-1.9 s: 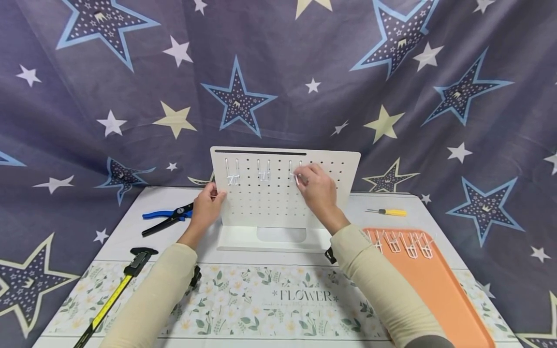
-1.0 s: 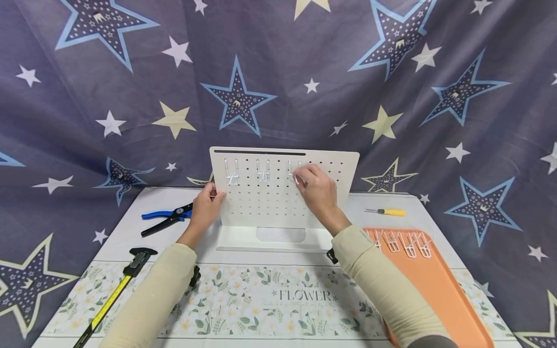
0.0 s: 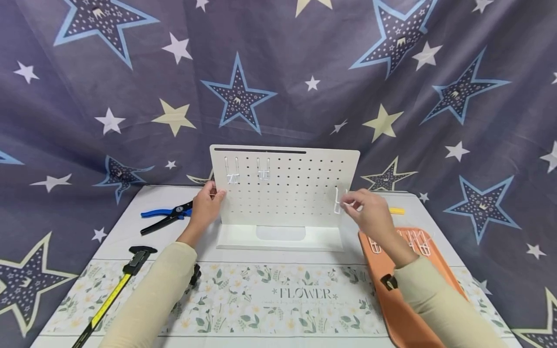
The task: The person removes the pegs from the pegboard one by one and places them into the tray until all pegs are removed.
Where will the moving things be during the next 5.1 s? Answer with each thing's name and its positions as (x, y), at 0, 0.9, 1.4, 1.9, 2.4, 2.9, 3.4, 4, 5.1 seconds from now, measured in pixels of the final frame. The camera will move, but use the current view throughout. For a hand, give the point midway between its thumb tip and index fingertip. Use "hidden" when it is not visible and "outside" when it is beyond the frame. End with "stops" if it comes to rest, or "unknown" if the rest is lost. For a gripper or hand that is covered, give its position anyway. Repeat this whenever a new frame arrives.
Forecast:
white wire peg hook: (339, 202) (380, 256) (383, 265) stops
right hand: (336, 204) (373, 255) (376, 263) (377, 266) (381, 246) (350, 216) (312, 196) (270, 174) (260, 171)

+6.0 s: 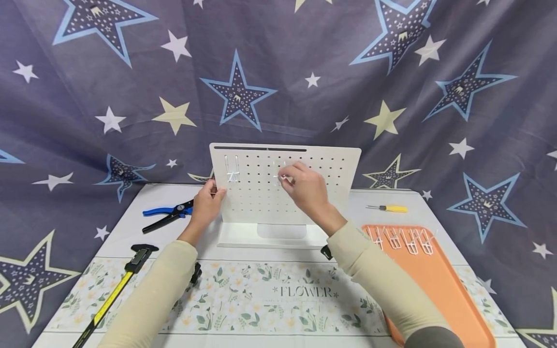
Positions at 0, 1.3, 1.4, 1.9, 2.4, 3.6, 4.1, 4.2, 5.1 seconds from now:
white wire peg hook: (284, 174) (364, 205) (372, 207) (399, 233) (405, 259) (401, 268) stops
right hand: (276, 176) (361, 207) (368, 211) (395, 235) (398, 256) (405, 248) (381, 219) (370, 216) (280, 188)

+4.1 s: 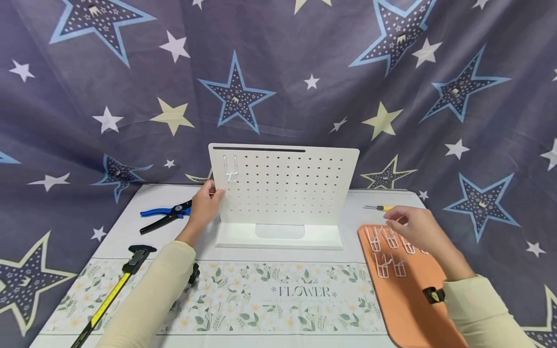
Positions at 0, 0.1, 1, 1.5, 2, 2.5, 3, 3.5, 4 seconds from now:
white wire peg hook: (231, 170) (231, 170) (231, 170) (231, 170) (229, 170) (230, 169) (239, 176) (272, 182) (318, 195)
right hand: (379, 219) (369, 216) (280, 189) (239, 181) (226, 175) (226, 173) (232, 176) (265, 185) (314, 199)

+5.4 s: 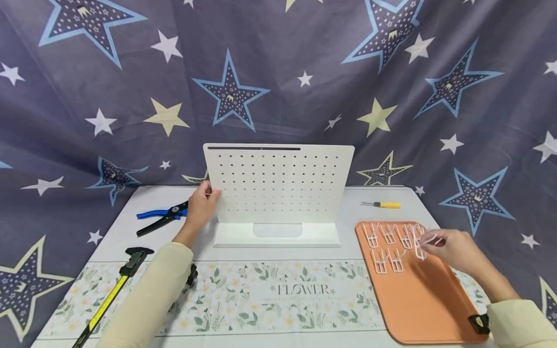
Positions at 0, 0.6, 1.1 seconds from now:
white wire peg hook: (419, 246) (415, 267) (416, 268)
right hand: (413, 245) (409, 265) (410, 266)

